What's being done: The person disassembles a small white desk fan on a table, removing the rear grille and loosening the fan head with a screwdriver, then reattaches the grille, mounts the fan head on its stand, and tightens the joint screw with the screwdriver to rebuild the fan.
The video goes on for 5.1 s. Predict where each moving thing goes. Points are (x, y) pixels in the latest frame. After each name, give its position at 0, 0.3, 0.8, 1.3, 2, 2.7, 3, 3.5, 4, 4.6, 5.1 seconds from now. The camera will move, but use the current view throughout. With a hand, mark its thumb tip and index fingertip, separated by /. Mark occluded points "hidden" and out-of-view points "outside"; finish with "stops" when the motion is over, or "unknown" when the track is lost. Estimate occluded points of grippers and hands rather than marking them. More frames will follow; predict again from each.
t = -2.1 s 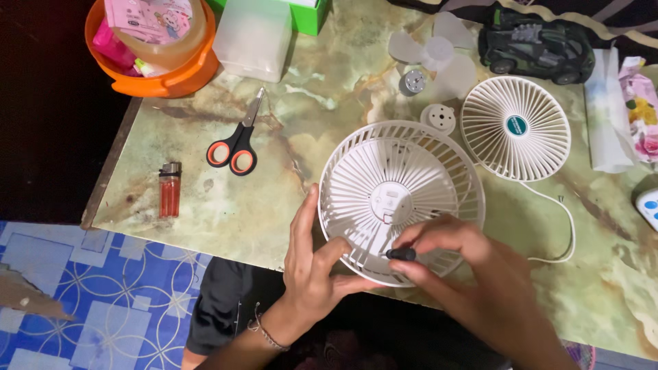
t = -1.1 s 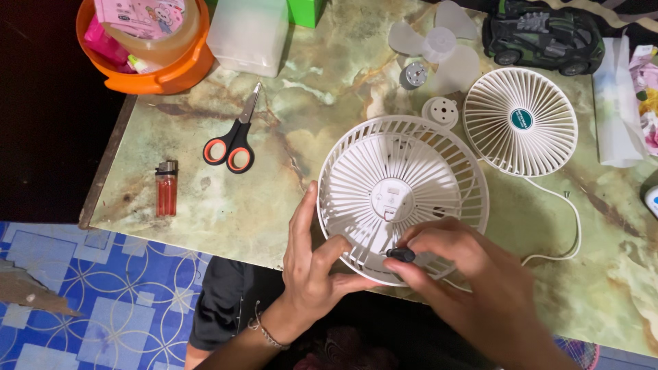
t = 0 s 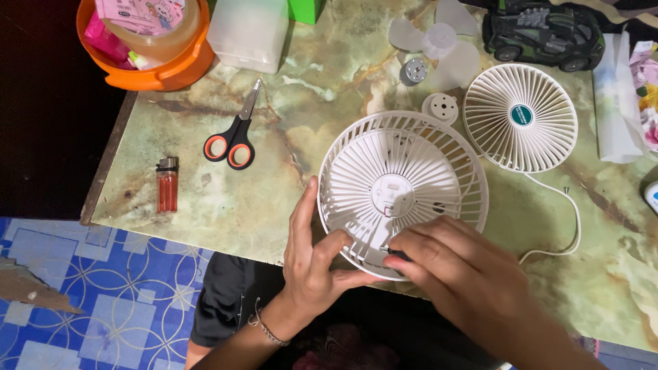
left hand: (389, 272)/(340, 230) (375, 292)/(344, 219) (375, 305)/(399, 283) (393, 298)/(403, 257) (383, 286)/(373, 250) (385, 273)/(369, 250) (380, 290)/(387, 263) (358, 271)/(351, 247) (381, 265)/(378, 234) (390, 291)/(381, 270) (400, 282)/(403, 257)
right hand: (391, 264)/(402, 240) (409, 279)/(386, 251) (415, 275)/(415, 228) (415, 270)/(408, 212) (403, 281)/(401, 247) (402, 270)/(404, 250) (403, 278)/(407, 264) (395, 273)/(405, 235) (400, 268)/(407, 243) (406, 273)/(404, 249) (403, 263)/(409, 232)

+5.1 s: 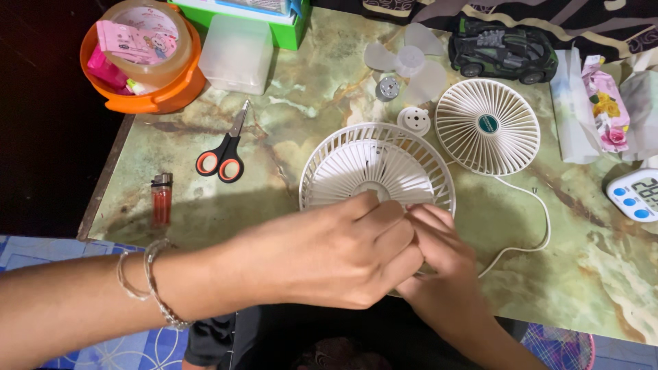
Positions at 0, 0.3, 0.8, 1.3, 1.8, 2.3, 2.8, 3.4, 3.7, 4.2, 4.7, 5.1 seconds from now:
left hand: (380, 268)/(380, 244) (375, 274)/(376, 252) (358, 261)/(352, 240) (366, 264)/(380, 247) (349, 274)/(367, 255) (384, 294)/(376, 256) (370, 286)/(357, 261) (364, 289)/(375, 262) (364, 282)/(363, 265) (369, 282)/(385, 253) (369, 278)/(376, 250) (373, 278)/(375, 248)
right hand: (385, 262)/(388, 232) (386, 272)/(385, 249) (385, 267)/(397, 238) (389, 268)/(400, 248) (374, 272)/(382, 255) (373, 272)/(383, 257) (369, 274)/(374, 255) (373, 272)/(374, 255) (371, 269)/(372, 249) (374, 269)/(377, 246) stops

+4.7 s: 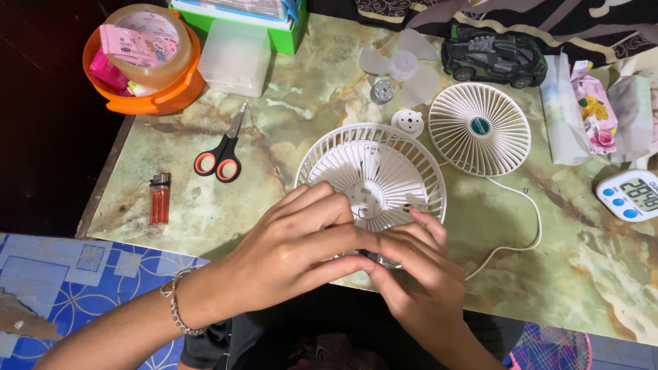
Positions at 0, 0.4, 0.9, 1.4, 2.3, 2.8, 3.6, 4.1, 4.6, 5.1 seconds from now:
left hand: (364, 269)/(370, 242) (368, 270)/(370, 240) (375, 264)/(364, 242) (374, 264)/(374, 230) (373, 266)/(375, 230) (366, 267)/(381, 241) (379, 265)/(362, 238) (378, 270)/(358, 244) (378, 263)/(366, 238) (374, 269)/(364, 240)

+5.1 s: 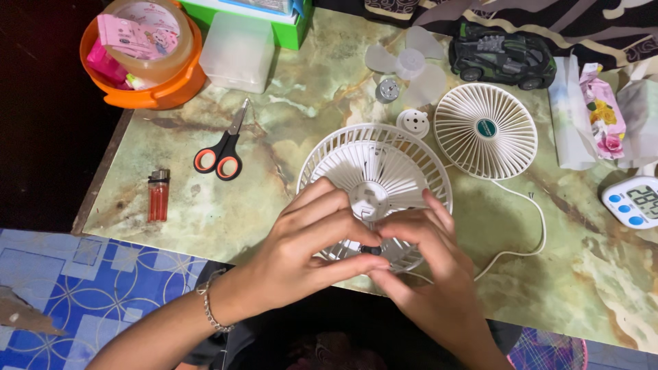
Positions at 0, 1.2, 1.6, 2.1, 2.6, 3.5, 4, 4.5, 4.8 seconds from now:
black-handled screwdriver: (370, 250) (396, 251) (521, 241) (548, 251) (628, 274) (592, 189) (580, 182) (596, 172) (593, 179)
small silver screw: hidden hidden hidden hidden hidden hidden (532, 140) (534, 154) (535, 152)
left hand: (381, 268)/(371, 238) (347, 251)/(357, 241) (358, 256)/(360, 250) (364, 256)/(363, 238) (424, 186)/(424, 172) (538, 155)/(542, 154) (539, 131)/(554, 134) (550, 120)/(557, 149) (553, 118)/(558, 149)
right hand: (370, 265)/(387, 235) (402, 259)/(393, 240) (534, 247)/(532, 235) (560, 257)/(559, 246) (650, 285)/(647, 278) (575, 192)/(585, 192) (580, 188)/(585, 180) (587, 178)/(594, 184) (581, 180)/(591, 177)

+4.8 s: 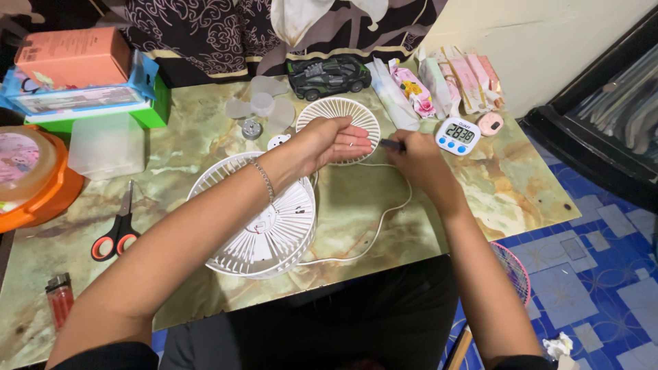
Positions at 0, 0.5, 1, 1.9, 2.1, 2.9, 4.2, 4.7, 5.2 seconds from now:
black-handled screwdriver: (393, 145) (383, 154) (392, 138) (383, 146) (376, 148) (129, 158) (278, 130) stops
black and orange scissors: (122, 224) (122, 224) (122, 224) (122, 224) (122, 224) (122, 224) (122, 224) (122, 224) (90, 233)
small silver screw: (352, 144) (352, 145) (351, 145) (349, 139) (350, 138) (157, 171) hidden hidden hidden
left hand: (347, 118)/(363, 136) (346, 117)/(363, 137) (345, 115)/(362, 136) (332, 98)/(364, 130) (332, 94)/(364, 128) (126, 150)/(158, 152) (137, 212)/(138, 167) (87, 203)/(71, 161) (134, 221)/(123, 202)
right hand: (387, 149)/(391, 144) (385, 163)/(382, 154) (384, 149)/(390, 147) (374, 153)/(382, 146) (374, 154)/(382, 148) (146, 161)/(138, 148) (265, 135)/(261, 122) stops

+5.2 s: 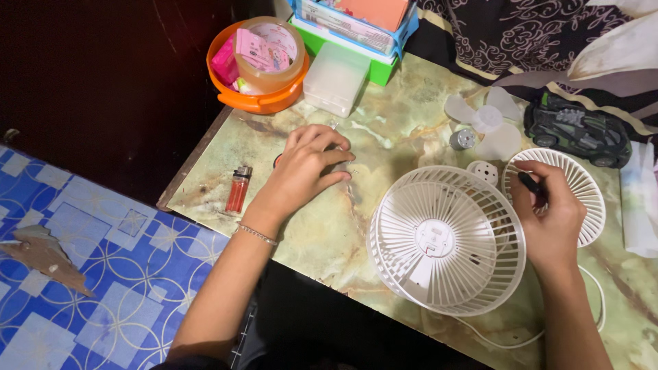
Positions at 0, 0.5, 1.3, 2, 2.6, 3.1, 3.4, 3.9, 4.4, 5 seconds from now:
black-handled screwdriver: (533, 187) (530, 186) (539, 187) (617, 209) (567, 207) (556, 204) (546, 203) (519, 210) (453, 220) (449, 227)
black and orange scissors: (298, 159) (302, 146) (310, 118) (334, 82) stops
red lighter: (239, 190) (239, 190) (239, 190) (237, 197) (293, 127) (341, 51) (340, 52) (353, 68) stops
left hand: (345, 183)/(349, 162) (348, 171)/(353, 152) (315, 128)/(304, 115) (265, 148)/(249, 125) (289, 139)/(277, 127) (338, 42)/(330, 36) (337, 47)/(325, 41) (426, 260)/(436, 245) (404, 311)/(405, 260) (406, 303)/(410, 257)
right hand: (517, 181)/(521, 170) (511, 181)/(520, 166) (523, 182)/(528, 167) (611, 211)/(595, 199) (568, 200)/(561, 192) (548, 195)/(547, 186) (541, 194)/(538, 188) (517, 210)/(532, 189) (451, 221)/(458, 193) (442, 220)/(464, 198)

